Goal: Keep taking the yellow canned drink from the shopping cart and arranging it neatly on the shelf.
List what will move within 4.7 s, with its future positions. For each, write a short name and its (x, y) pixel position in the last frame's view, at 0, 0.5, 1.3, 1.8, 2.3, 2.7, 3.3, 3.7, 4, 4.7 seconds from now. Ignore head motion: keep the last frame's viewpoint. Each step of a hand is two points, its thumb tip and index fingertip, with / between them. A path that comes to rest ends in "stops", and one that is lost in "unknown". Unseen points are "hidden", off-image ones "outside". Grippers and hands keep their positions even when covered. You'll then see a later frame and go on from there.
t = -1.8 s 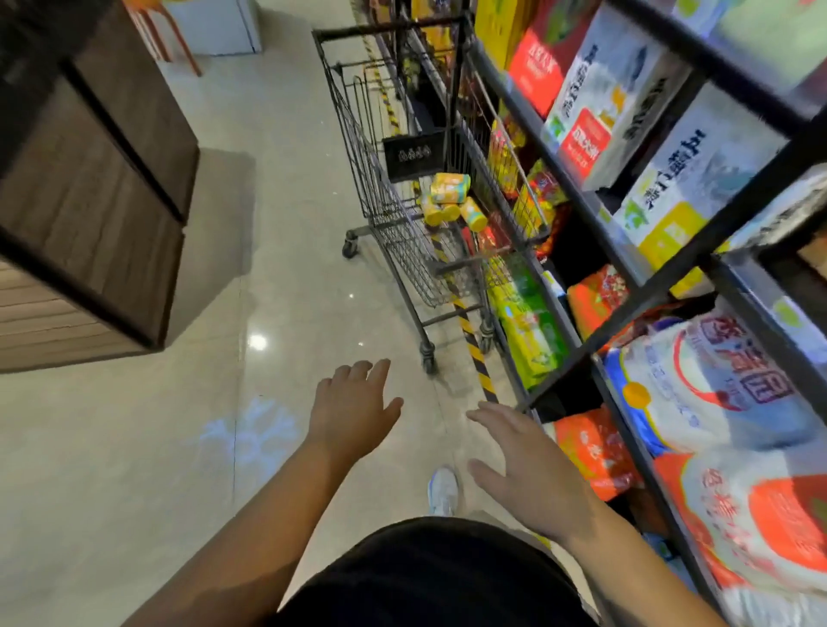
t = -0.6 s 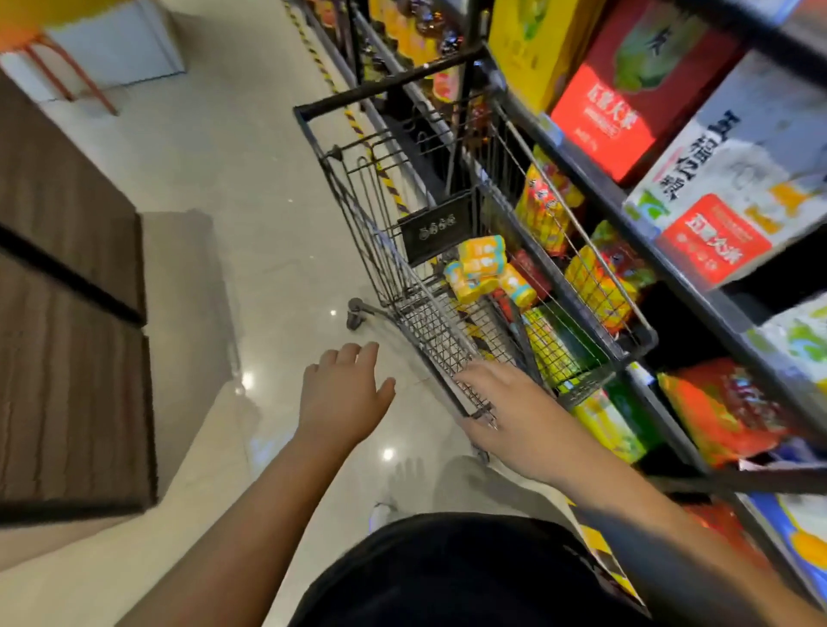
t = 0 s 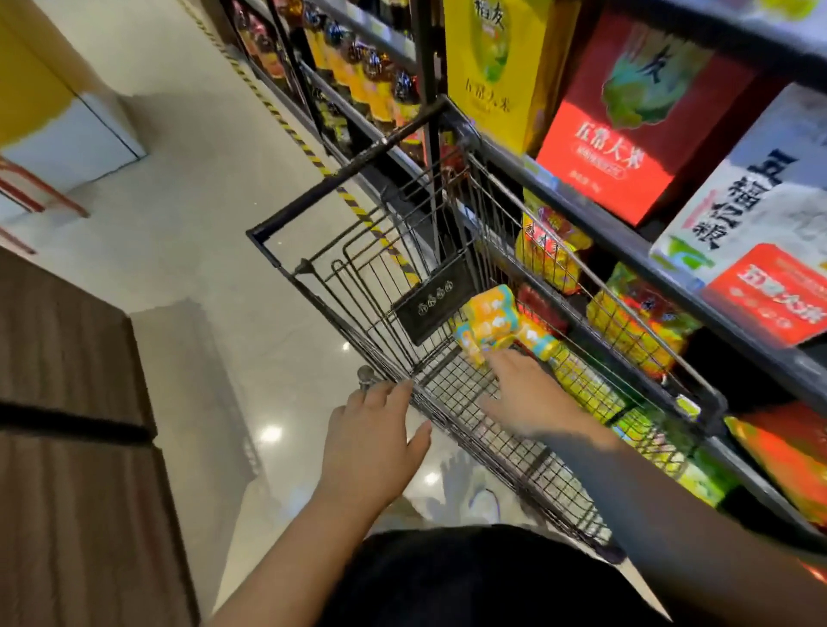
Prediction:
yellow can with teal band: (490, 304) (490, 304) (498, 296) (492, 306) (499, 312) (500, 319) (537, 343) (638, 563) outside hidden
yellow can with teal band: (495, 324) (495, 324) (495, 324) (497, 338) (500, 361) (522, 360) (571, 414) outside outside hidden
left hand: (428, 417)/(409, 375) (455, 299)/(453, 280) (497, 299)/(491, 293) (499, 305)/(492, 291) (494, 319)/(494, 288) (507, 329)/(507, 306) (550, 363)/(556, 342) (655, 624)/(657, 586) outside unknown
right hand: (478, 397)/(485, 349) (491, 318)/(522, 284) (478, 316)/(512, 324) (491, 323)/(498, 332) (495, 339)/(503, 350) (510, 337)/(522, 347) (554, 384)/(582, 400) outside outside unknown

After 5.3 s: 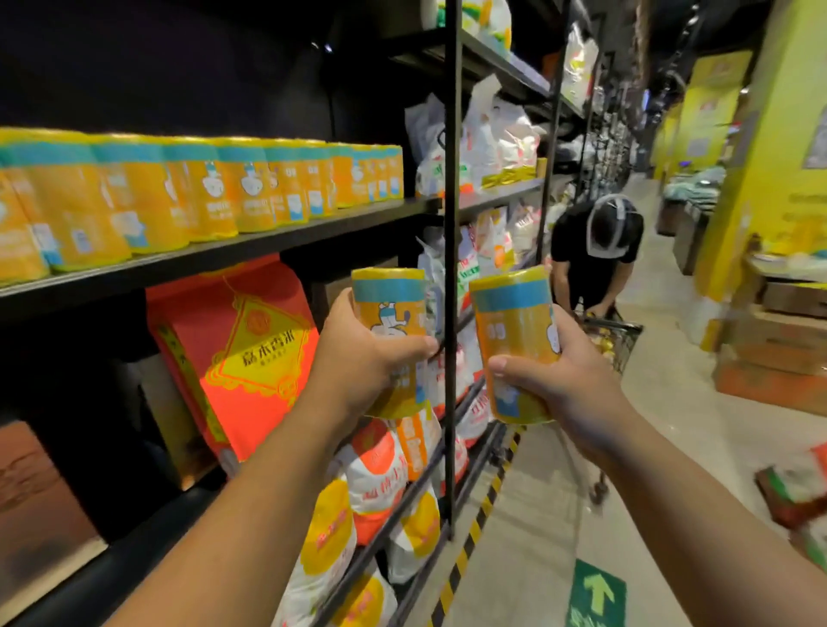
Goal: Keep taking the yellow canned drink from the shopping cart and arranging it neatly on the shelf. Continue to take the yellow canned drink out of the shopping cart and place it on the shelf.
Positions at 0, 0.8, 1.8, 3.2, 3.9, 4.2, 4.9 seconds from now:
yellow can with teal band: (392, 340) (380, 196) (350, 180) hidden hidden hidden hidden
yellow can with teal band: (517, 345) (461, 202) (378, 178) hidden hidden hidden hidden
left hand: (435, 352)/(394, 309) (408, 192)/(358, 154) (357, 169)/(330, 143) (414, 442)/(385, 465) outside unknown
right hand: (487, 364)/(502, 317) (450, 206)/(451, 183) (377, 182)/(370, 160) (421, 404)/(398, 405) outside outside unknown

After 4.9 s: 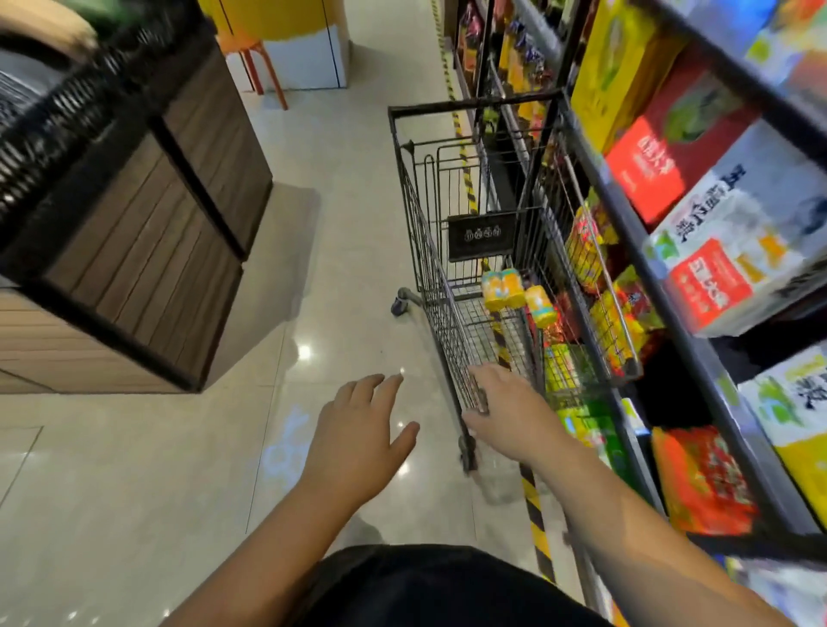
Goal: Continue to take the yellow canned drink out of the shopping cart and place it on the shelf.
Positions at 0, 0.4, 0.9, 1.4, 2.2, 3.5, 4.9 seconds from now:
yellow can with teal band: (494, 291) (494, 291) (494, 291) (494, 291) (494, 291) (488, 227) outside
yellow can with teal band: (512, 288) (512, 288) (512, 288) (512, 288) (511, 283) (510, 237) outside
left hand: (416, 421)/(397, 369) (386, 292)/(387, 258) (441, 228)/(440, 215) (492, 232)/(488, 226) (506, 293)/(484, 292) (496, 229)/(489, 237) outside
right hand: (465, 411)/(470, 371) (435, 313)/(453, 296) (452, 252)/(484, 237) (516, 264)/(532, 262) (510, 274)/(523, 274) (510, 208)/(512, 228) outside

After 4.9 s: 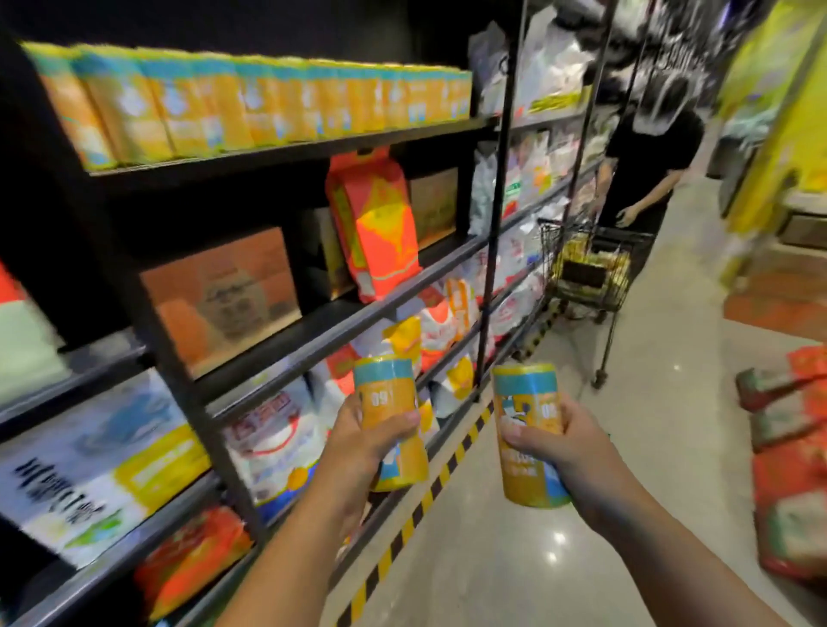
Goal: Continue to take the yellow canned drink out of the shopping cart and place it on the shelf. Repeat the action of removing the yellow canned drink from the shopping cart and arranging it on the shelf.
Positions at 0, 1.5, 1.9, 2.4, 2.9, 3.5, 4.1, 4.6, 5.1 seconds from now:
yellow can with teal band: (392, 423) (503, 107) (487, 100) (464, 94) (452, 98) (449, 98) (449, 98) hidden hidden
yellow can with teal band: (531, 434) (560, 113) (526, 106) (498, 90) (479, 95) (473, 93) (472, 98) hidden hidden
left hand: (423, 421)/(394, 391) (523, 105)/(506, 71) (506, 94)/(491, 67) (478, 97)/(470, 68) (472, 107)/(473, 61) (485, 111)/(471, 90) (504, 207)/(486, 210) (541, 292)/(529, 305) (604, 365)/(594, 389)
right hand: (504, 438)/(507, 405) (554, 110)/(551, 103) (521, 109)/(521, 93) (496, 92)/(496, 74) (484, 93)/(477, 83) (481, 94)/(475, 85) (506, 202)/(495, 196) (542, 273)/(527, 281) (557, 380)/(538, 392)

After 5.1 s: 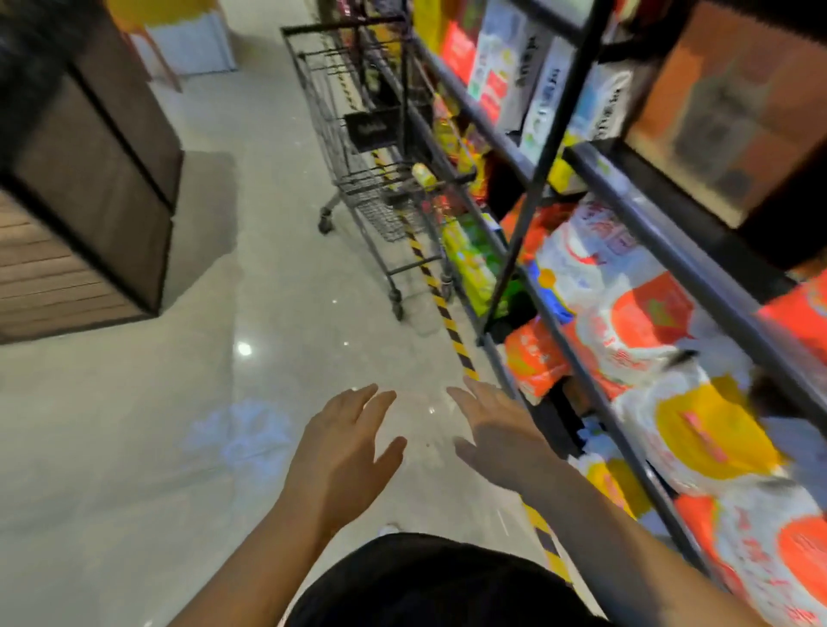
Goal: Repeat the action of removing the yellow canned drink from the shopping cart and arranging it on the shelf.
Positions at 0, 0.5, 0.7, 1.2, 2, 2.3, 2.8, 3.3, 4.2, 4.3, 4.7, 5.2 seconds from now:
yellow can with teal band: (424, 177) (424, 177) (424, 177) (424, 177) (424, 177) (424, 177) (424, 177) (414, 180) (368, 86) (361, 74) (366, 104) (407, 153)
left hand: (400, 439)/(388, 396) (347, 314)/(332, 288) (340, 234)/(324, 210) (309, 150)/(294, 135) (337, 89)/(340, 87) (372, 105)/(377, 100) (386, 125)/(390, 127) (364, 139)/(364, 145) (356, 77)/(360, 91) (360, 53)/(366, 70) (361, 79)/(374, 105) (403, 118)/(420, 149)
right hand: (454, 436)/(450, 381) (392, 301)/(388, 269) (387, 233)/(381, 206) (355, 157)/(354, 142) (359, 98)/(371, 91) (379, 99)/(394, 99) (414, 164)/(427, 165) (405, 182)/(420, 178) (384, 67)/(377, 73) (374, 54)/(375, 60) (358, 81)/(376, 94) (390, 122)/(410, 144)

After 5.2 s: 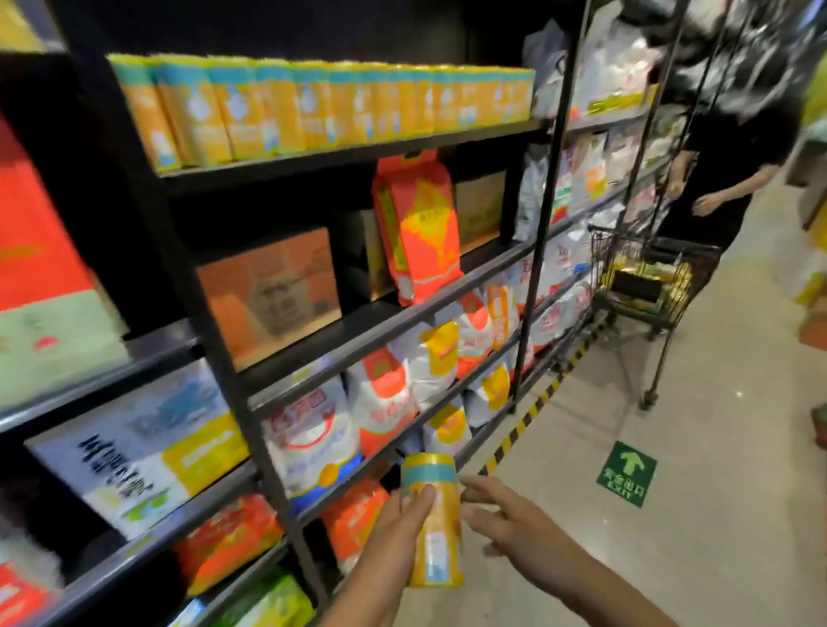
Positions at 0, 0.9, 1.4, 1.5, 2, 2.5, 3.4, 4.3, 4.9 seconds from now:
yellow can with teal band: (432, 520) (488, 190) (556, 163) (573, 154) (573, 114) (539, 97) (528, 99) stops
left hand: (441, 492)/(434, 489) (413, 166)/(401, 142) (482, 152)/(471, 141) (495, 150)/(484, 138) (522, 144)/(514, 128) (514, 151)/(509, 129) (528, 97)/(518, 92) (512, 64)/(490, 57) (476, 89)/(459, 67)
right hand: (452, 512)/(453, 487) (480, 183)/(485, 184) (549, 158)/(553, 153) (565, 149)/(570, 146) (566, 113)/(575, 102) (533, 92)/(541, 82) (525, 78)/(523, 56) (518, 80)/(511, 61) (475, 85)/(466, 67)

